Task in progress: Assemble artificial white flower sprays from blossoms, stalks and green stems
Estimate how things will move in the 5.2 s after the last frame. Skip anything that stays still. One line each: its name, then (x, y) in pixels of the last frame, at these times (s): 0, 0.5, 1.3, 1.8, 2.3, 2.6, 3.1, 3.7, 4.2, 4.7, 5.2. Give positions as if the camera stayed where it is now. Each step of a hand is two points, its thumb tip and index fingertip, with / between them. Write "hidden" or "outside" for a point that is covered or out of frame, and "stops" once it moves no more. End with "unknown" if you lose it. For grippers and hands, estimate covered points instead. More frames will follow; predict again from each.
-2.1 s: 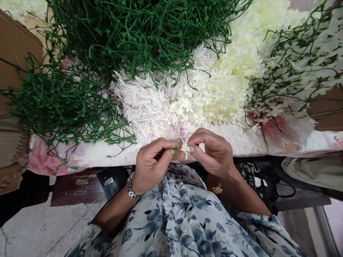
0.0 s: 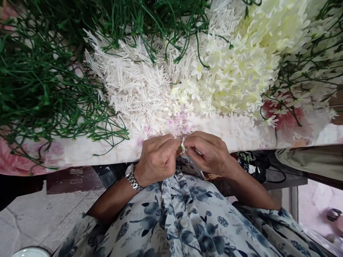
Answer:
green plastic stem: (180, 146) (180, 147) (179, 147) (180, 147) (182, 144) (181, 143) (175, 141) (161, 158) (159, 147) (156, 136) (169, 134)
white artificial blossom: (183, 146) (182, 146) (182, 145) (184, 145) (186, 143) (185, 141) (182, 138) (137, 158) (150, 146) (139, 147) (148, 139)
left hand: (174, 147)/(180, 151) (172, 147)/(179, 151) (172, 147)/(177, 153) (175, 147)/(181, 150) (177, 145)/(182, 147) (177, 144)/(180, 152) (177, 141)/(178, 147) (172, 156)/(174, 152) (170, 149)/(175, 147) (158, 136)/(171, 134) (171, 136)/(171, 132)
right hand: (189, 148)/(185, 149) (188, 148)/(184, 149) (187, 147)/(183, 149) (191, 148)/(188, 148) (194, 145)/(190, 147) (191, 143)/(188, 146) (196, 141)/(193, 136) (186, 158)/(178, 158) (169, 157)/(164, 155) (185, 107)/(183, 112) (194, 126)/(189, 128)

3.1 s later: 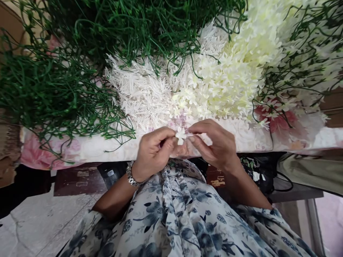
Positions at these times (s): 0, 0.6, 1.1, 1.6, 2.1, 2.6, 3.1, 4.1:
green plastic stem: (175, 138) (163, 151) (161, 142) (159, 133) (170, 132) (173, 136) (172, 141) (178, 148)
white artificial blossom: (181, 135) (143, 151) (153, 142) (144, 142) (152, 136) (158, 138) (157, 145) (173, 161)
white artificial blossom: hidden hidden hidden hidden (183, 125) (180, 136) (180, 140) (186, 145)
left hand: (176, 138)/(177, 143) (172, 150)/(174, 146) (171, 145)/(174, 142) (161, 134)/(171, 131) (172, 133)/(171, 130) (175, 136)/(176, 134) (177, 140)/(177, 141) (175, 152)/(186, 150)
right hand: (193, 138)/(190, 133) (183, 151)/(176, 150) (169, 150)/(165, 148) (184, 111)/(182, 115) (191, 125)/(186, 126) (187, 138)/(182, 135) (186, 145)/(182, 142) (195, 148)/(190, 149)

